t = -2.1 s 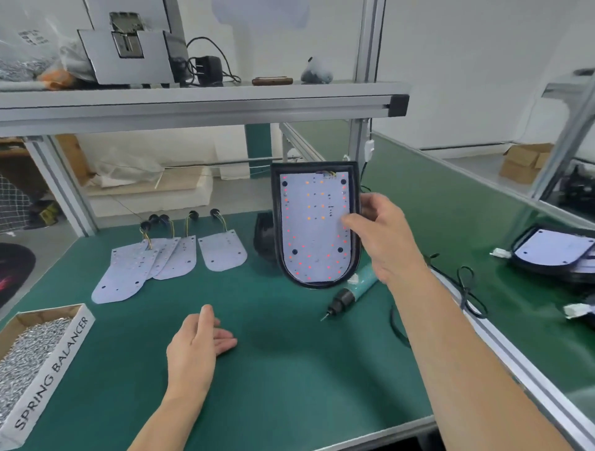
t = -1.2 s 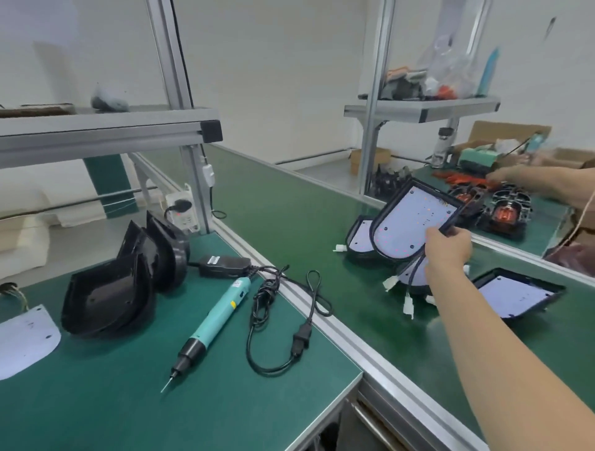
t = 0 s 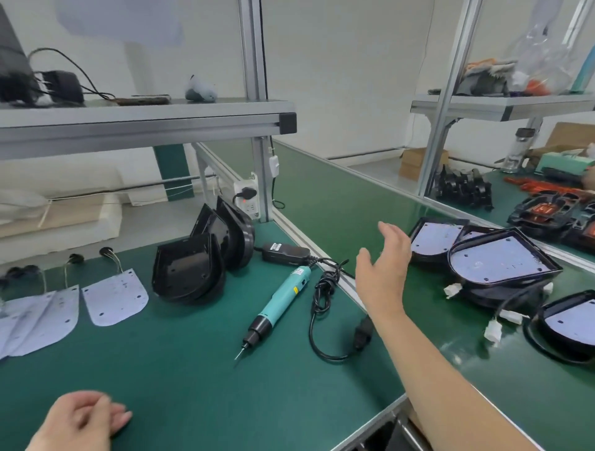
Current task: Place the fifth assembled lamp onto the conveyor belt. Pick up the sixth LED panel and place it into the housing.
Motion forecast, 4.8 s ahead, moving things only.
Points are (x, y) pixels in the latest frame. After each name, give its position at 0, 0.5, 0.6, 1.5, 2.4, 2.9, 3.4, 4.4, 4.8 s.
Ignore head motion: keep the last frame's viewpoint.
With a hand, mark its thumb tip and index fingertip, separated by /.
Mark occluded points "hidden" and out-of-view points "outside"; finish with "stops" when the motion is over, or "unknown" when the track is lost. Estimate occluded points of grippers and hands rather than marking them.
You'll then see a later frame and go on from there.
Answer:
black plastic lamp housing: (184, 268) (184, 268) (184, 268) (182, 266) (120, 349) (119, 352) (108, 359) (104, 414) (104, 414)
white LED panel with black cable: (9, 330) (9, 330) (9, 330) (9, 330) (9, 330) outside outside outside outside
left hand: (104, 405)/(111, 403) (103, 402)/(108, 402) (100, 403)/(108, 403) (169, 271)/(155, 294) (13, 326)/outside (18, 354)/outside outside outside outside
right hand: (367, 252)/(379, 225) (227, 293)/(228, 259) (196, 309)/(194, 273) (146, 347)/(141, 325) (155, 332)/(162, 302) (157, 333)/(162, 305) (151, 333)/(155, 310) (57, 360)/(43, 349) (96, 244)/(105, 263)

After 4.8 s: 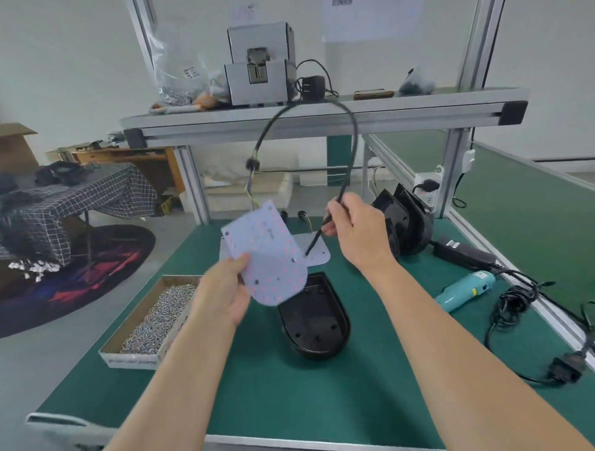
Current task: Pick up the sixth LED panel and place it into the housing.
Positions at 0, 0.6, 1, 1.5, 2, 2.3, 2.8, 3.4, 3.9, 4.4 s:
black plastic lamp housing: (315, 317) (328, 314) (312, 309) (317, 313) (315, 316) (310, 313) (312, 320) (277, 291) (272, 284) (306, 311)
white LED panel with black cable: (265, 254) (294, 311) (276, 303) (281, 308) (277, 310) (270, 308) (273, 317) (255, 285) (241, 280) (261, 307)
left hand: (250, 258)/(256, 251) (279, 301)/(291, 295) (267, 285)/(283, 282) (269, 286)/(286, 279) (266, 287)/(283, 278) (260, 285)/(277, 276) (259, 288)/(280, 285) (246, 270)/(269, 272) (224, 264)/(246, 256) (245, 283)/(263, 272)
right hand: (334, 202)/(334, 216) (343, 224)/(342, 240) (323, 204)/(333, 221) (332, 197)/(346, 214) (318, 199)/(334, 215) (318, 202)/(339, 218) (324, 204)/(341, 220) (321, 268)/(303, 256) (378, 295)/(374, 293) (331, 216)/(325, 195)

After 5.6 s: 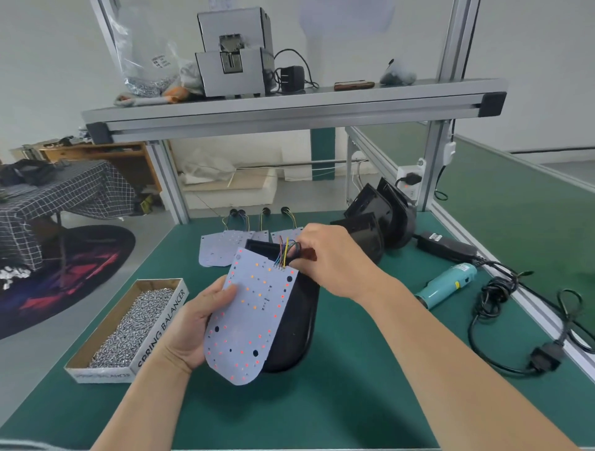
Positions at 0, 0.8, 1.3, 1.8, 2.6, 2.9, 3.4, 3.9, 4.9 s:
black plastic lamp housing: (296, 321) (314, 340) (310, 341) (316, 353) (307, 316) (297, 308) (314, 334) (293, 317) (298, 343)
white LED panel with black cable: (250, 315) (282, 322) (273, 325) (281, 335) (264, 311) (261, 306) (286, 311) (292, 317) (301, 340)
left hand: (237, 287)/(258, 273) (275, 298)/(293, 289) (269, 300)/(284, 294) (278, 309)/(294, 301) (250, 284)/(266, 271) (246, 278)/(259, 268) (265, 272)/(280, 281) (269, 289)/(267, 265) (285, 288)/(289, 274)
right hand: (294, 260)/(295, 259) (304, 269)/(322, 264) (298, 273)/(306, 275) (308, 281)/(309, 278) (306, 259)/(285, 271) (305, 272)/(307, 289) (311, 279)/(321, 284) (314, 279)/(320, 281) (300, 308)/(284, 299)

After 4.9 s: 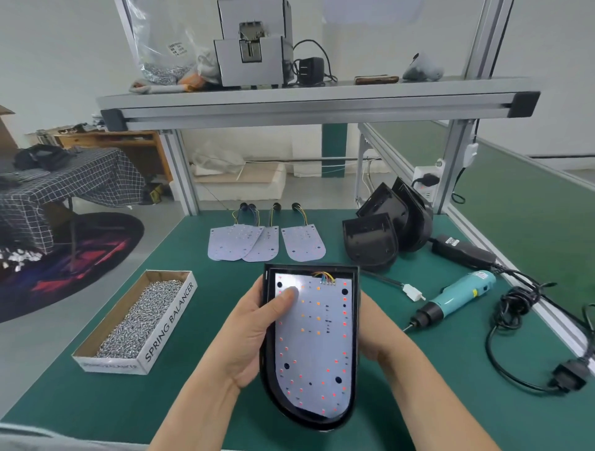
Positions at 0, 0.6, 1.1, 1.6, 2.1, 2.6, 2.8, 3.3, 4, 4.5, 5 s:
black plastic lamp housing: (310, 346) (296, 330) (299, 339) (300, 298) (276, 352) (275, 346) (266, 352) (275, 364) (286, 361) (273, 338) (274, 312)
white LED panel with black cable: (313, 343) (294, 329) (298, 337) (302, 311) hidden hidden hidden hidden hidden hidden hidden
left hand: (299, 289)/(302, 273) (293, 281)/(287, 262) (300, 285)/(292, 265) (280, 301)/(281, 289) (257, 337)/(247, 313) (247, 324)/(243, 308) (247, 325)/(241, 311) (235, 333)/(247, 312) (257, 300)/(259, 304) (257, 300)/(262, 296) (280, 279)/(289, 253)
right hand: (312, 309)/(298, 299) (313, 292)/(316, 275) (324, 289)/(320, 283) (316, 304)/(319, 292) (298, 319)/(268, 303) (291, 305)/(280, 295) (288, 303)/(277, 300) (265, 304)/(272, 310) (245, 279)/(252, 288) (260, 263)/(261, 274) (280, 276)/(292, 283)

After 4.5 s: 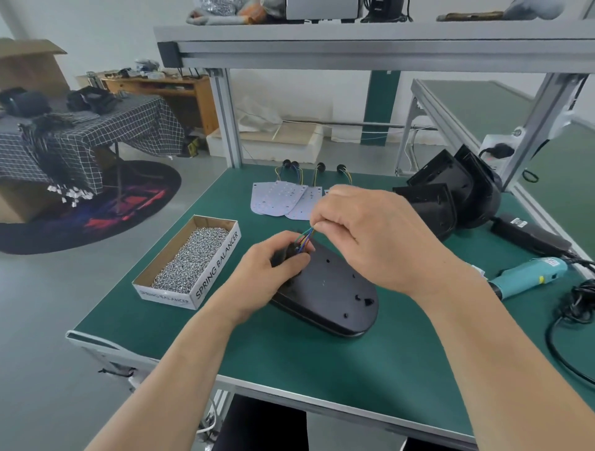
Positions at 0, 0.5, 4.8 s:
black plastic lamp housing: (324, 294) (330, 268) hidden
left hand: (310, 255)/(315, 252) (337, 237)/(349, 211) unknown
right hand: (323, 216)/(322, 228) (341, 232)/(356, 241) unknown

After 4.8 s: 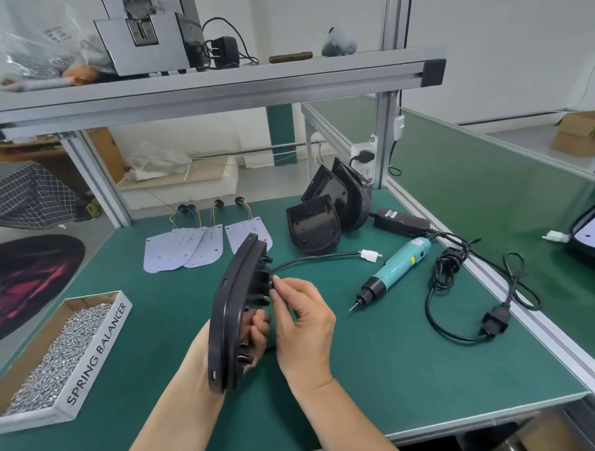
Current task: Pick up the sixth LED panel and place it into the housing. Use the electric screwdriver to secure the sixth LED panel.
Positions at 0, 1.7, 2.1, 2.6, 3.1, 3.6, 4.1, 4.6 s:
black plastic lamp housing: hidden (215, 346) (270, 352) (267, 334) (281, 329) stops
white LED panel with black cable: hidden hidden (262, 349) (254, 351) (281, 328) stops

